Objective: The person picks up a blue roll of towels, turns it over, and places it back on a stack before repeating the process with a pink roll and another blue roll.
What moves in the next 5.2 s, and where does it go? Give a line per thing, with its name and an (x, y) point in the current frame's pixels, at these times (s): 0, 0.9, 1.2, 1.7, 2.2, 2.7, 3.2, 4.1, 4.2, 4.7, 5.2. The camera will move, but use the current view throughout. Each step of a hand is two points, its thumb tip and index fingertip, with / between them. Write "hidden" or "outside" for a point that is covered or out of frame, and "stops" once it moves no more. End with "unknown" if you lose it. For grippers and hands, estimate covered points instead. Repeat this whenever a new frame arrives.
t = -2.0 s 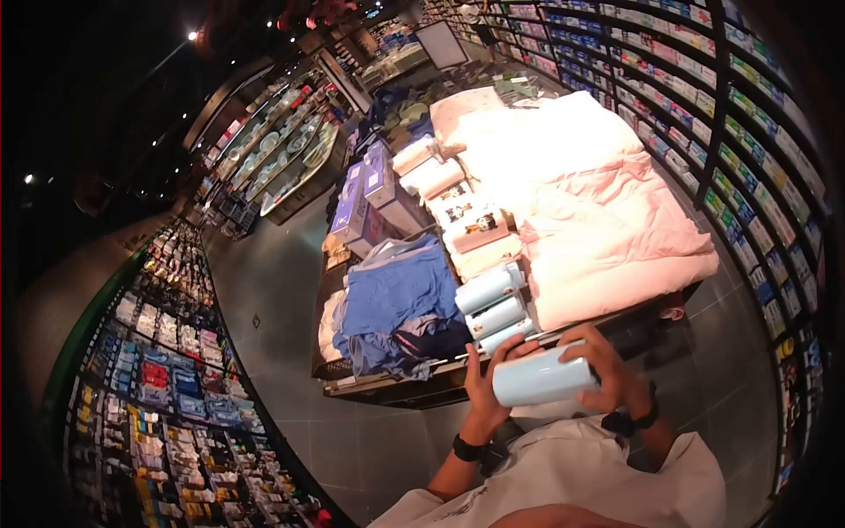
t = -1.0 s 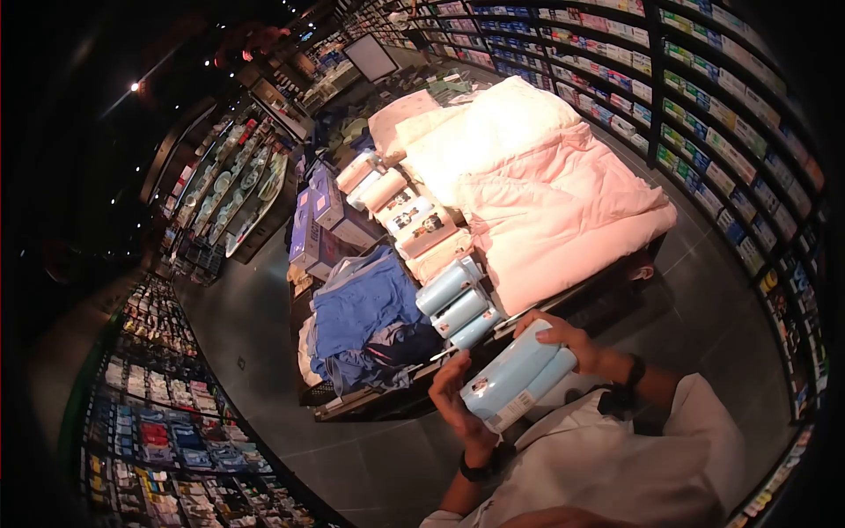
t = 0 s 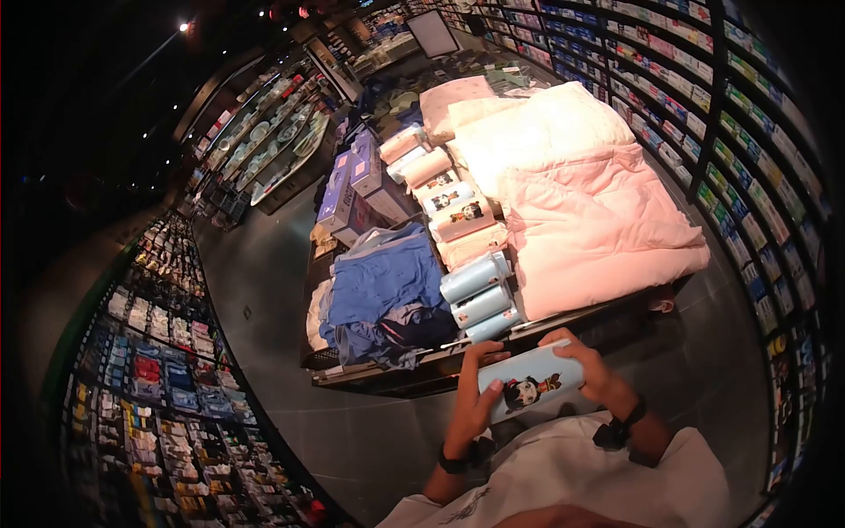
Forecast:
light blue wrapped towel roll: (531, 380) (526, 377) (550, 382) (548, 381) (574, 375) (532, 392) (543, 392) (542, 362) (554, 365) (559, 372) (560, 361)
left hand: (501, 378)/(497, 346) (466, 357)/(498, 345) (533, 400)/(530, 359) (521, 350)/(554, 355) (561, 401)/(558, 343) (511, 343)/(535, 354) (522, 413)/(525, 345) (507, 369)/(511, 340) (544, 396)/(532, 352) (498, 371)/(525, 331) (552, 394)/(530, 352)
right hand: (558, 345)/(541, 346) (564, 343)/(540, 324) (571, 308)/(544, 347) (590, 403)/(565, 378) (580, 318)/(556, 341) (575, 446)/(554, 386) (580, 333)/(537, 332) (588, 333)/(563, 311) (587, 311)/(554, 320) (601, 379)/(586, 344) (607, 306)/(564, 316)

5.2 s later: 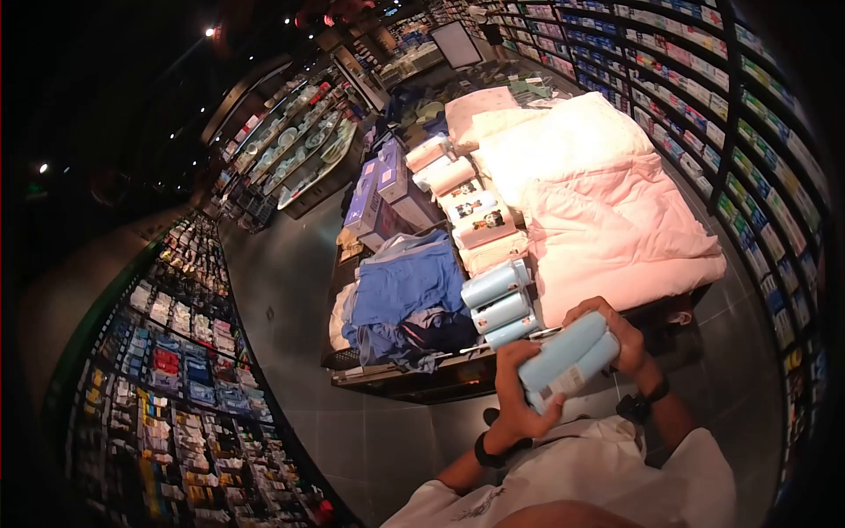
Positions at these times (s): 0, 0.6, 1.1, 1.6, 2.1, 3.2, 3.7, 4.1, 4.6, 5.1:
light blue wrapped towel roll: (569, 360) (550, 384) (523, 395) (437, 394) (382, 399) (392, 383) (444, 366) (496, 326) (570, 299) (606, 278)
left hand: (560, 392)/(539, 350) (493, 359)/(537, 351) (520, 422)/(497, 392) (396, 386)/(423, 359) (371, 411)/(362, 388) (376, 399)/(359, 371) (405, 360)/(421, 334) (463, 324)/(476, 312) (568, 301)/(534, 274) (557, 268)/(577, 275)
right hand: (615, 308)/(575, 318) (581, 407)/(566, 375) (553, 336)/(514, 346) (466, 413)/(456, 377) (404, 375)/(399, 358) (428, 350)/(418, 342) (477, 355)/(465, 337) (513, 309)/(502, 291) (580, 272)/(566, 285) (645, 251)/(625, 246)

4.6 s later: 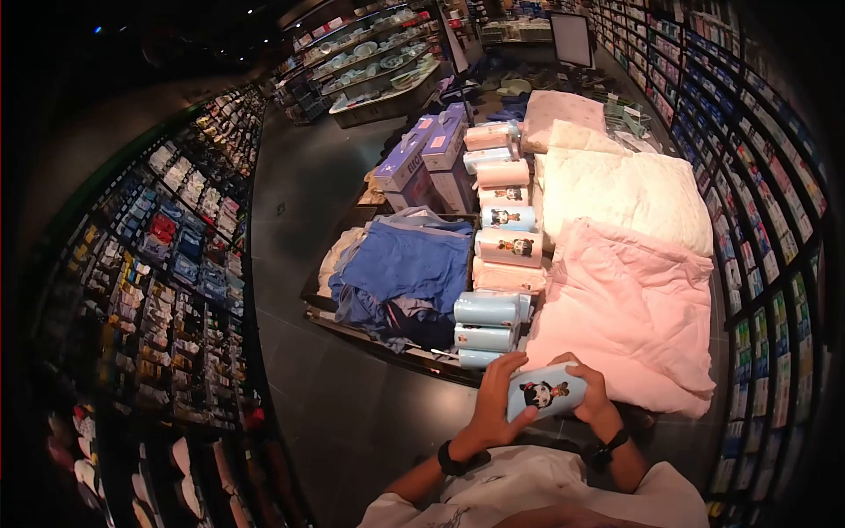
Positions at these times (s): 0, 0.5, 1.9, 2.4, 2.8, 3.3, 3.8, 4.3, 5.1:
light blue wrapped towel roll: (545, 392) (588, 396) (446, 377) (420, 357) (379, 354) (377, 350) (402, 369) (370, 368) (387, 371)
left hand: (538, 406)/(525, 358) (552, 354)/(568, 364) (418, 336)/(451, 350) (400, 402)/(393, 355) (342, 335)/(364, 306) (352, 345)/(366, 329) (379, 389)/(367, 338) (361, 341)/(387, 347) (361, 391)/(348, 345)
right hand: (572, 365)/(553, 368) (636, 407)/(624, 384) (464, 394)/(459, 367) (457, 320)/(430, 333) (407, 360)/(402, 337) (400, 334)/(400, 314) (447, 349)/(430, 339) (370, 388)/(367, 355) (430, 350)/(416, 342)

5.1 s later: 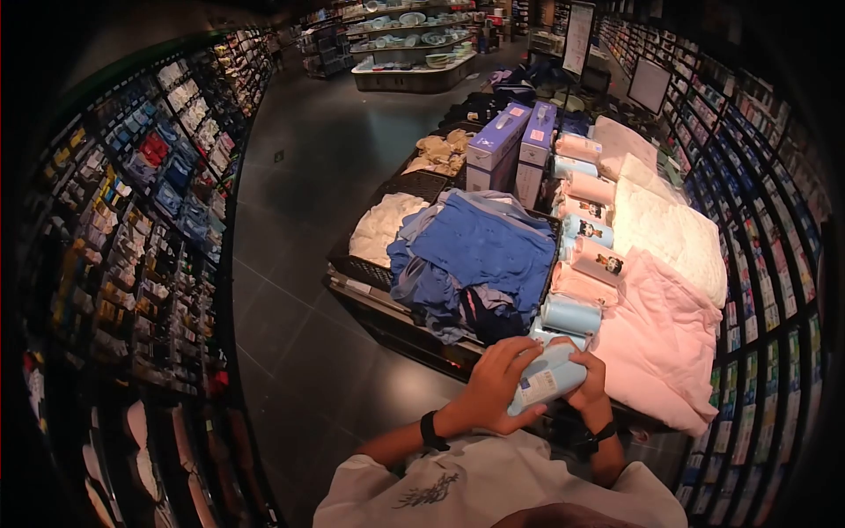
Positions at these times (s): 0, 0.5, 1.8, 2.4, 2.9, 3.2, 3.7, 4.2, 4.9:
light blue wrapped towel roll: (545, 376) (527, 379) (523, 361) (551, 359) (543, 356) (551, 375) (547, 363) (554, 373) (561, 356)
left hand: (542, 401)/(541, 346) (504, 335)/(523, 356) (494, 335)/(505, 330) (532, 356)/(517, 308) (530, 345)/(522, 325) (556, 409)/(562, 357) (521, 326)/(536, 332) (544, 398)/(544, 354) (562, 369)/(559, 323)
right hand: (575, 355)/(552, 343) (557, 399)/(555, 375) (559, 370)/(549, 345) (591, 351)/(572, 336) (598, 342)/(568, 327) (583, 341)/(556, 343) (590, 387)/(577, 362) (598, 323)/(553, 326) (598, 318)/(570, 335)

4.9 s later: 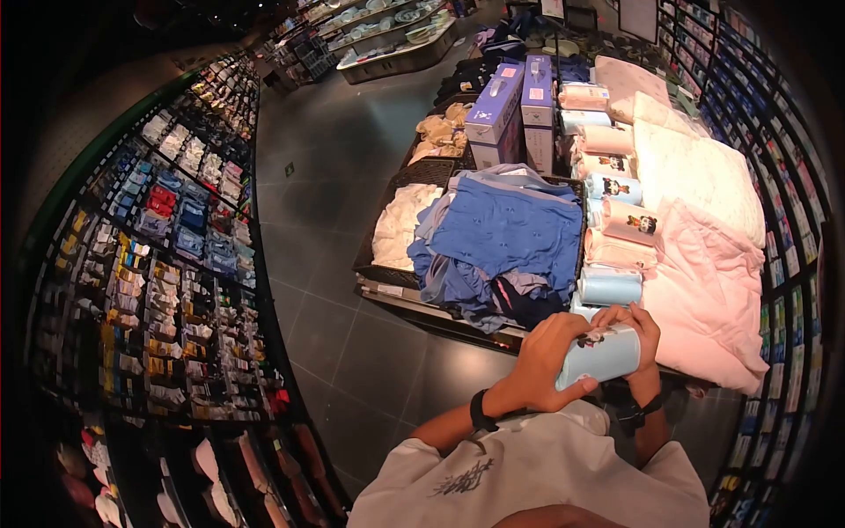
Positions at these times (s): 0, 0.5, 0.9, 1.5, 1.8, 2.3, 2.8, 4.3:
light blue wrapped towel roll: (597, 356) (573, 314) (568, 290) (569, 287) (582, 323) (578, 327) (591, 365) (590, 321)
left hand: (595, 379)/(589, 327) (514, 270)/(523, 264) (580, 315)/(574, 290) (560, 297)/(564, 279) (539, 298)/(574, 339) (585, 353)/(585, 312) (561, 372)/(591, 338) (588, 361)/(582, 301)
right hand: (635, 302)/(606, 327) (614, 298)/(582, 299) (612, 288)/(560, 303) (575, 332)/(571, 288) (581, 334)/(592, 277) (610, 319)/(605, 293) (616, 310)/(578, 326) (599, 342)/(601, 298)

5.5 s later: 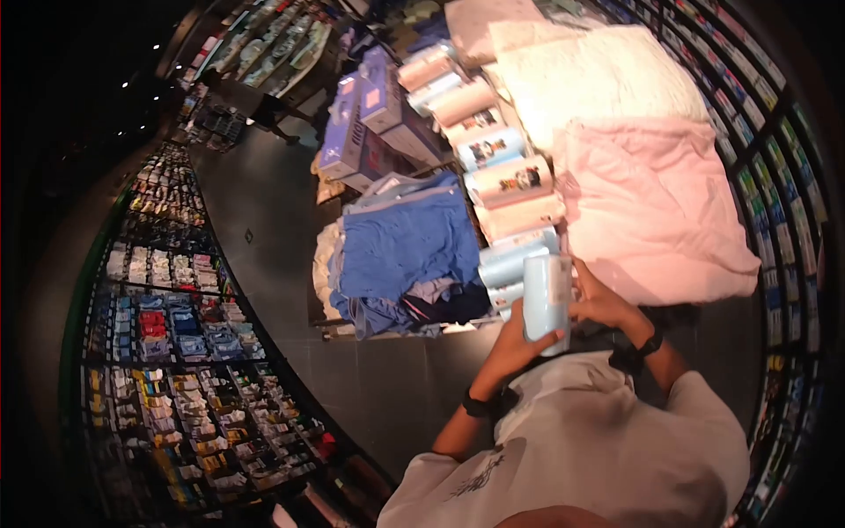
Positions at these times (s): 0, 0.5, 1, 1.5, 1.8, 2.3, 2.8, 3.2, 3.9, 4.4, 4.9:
light blue wrapped towel roll: (547, 301) (526, 256) (501, 232) stops
pink wrapped towel roll with cartoon girl: (510, 182) (510, 182) (510, 182) (505, 182) (539, 184) (577, 282) (592, 307) (601, 314) (574, 314) (596, 308) (625, 318)
left hand: (561, 332)/(537, 295) (532, 286)/(505, 248) (501, 266)/(482, 234) (494, 303)/(472, 284) (499, 293)/(479, 272) (533, 291)/(527, 249) (558, 378)/(507, 261) (526, 444)/(494, 277) (538, 342)/(493, 275) (583, 373)/(502, 266) (521, 405)/(512, 267)
right hand: (564, 309)/(563, 255) (603, 282)/(596, 273) (567, 217)/(564, 174) (531, 196)/(525, 158) (563, 207)/(564, 167) (605, 324)/(601, 245) (653, 266)/(614, 248) (666, 292)/(625, 257) (635, 308)/(604, 242) (650, 267)/(606, 236) (690, 302)/(647, 248)

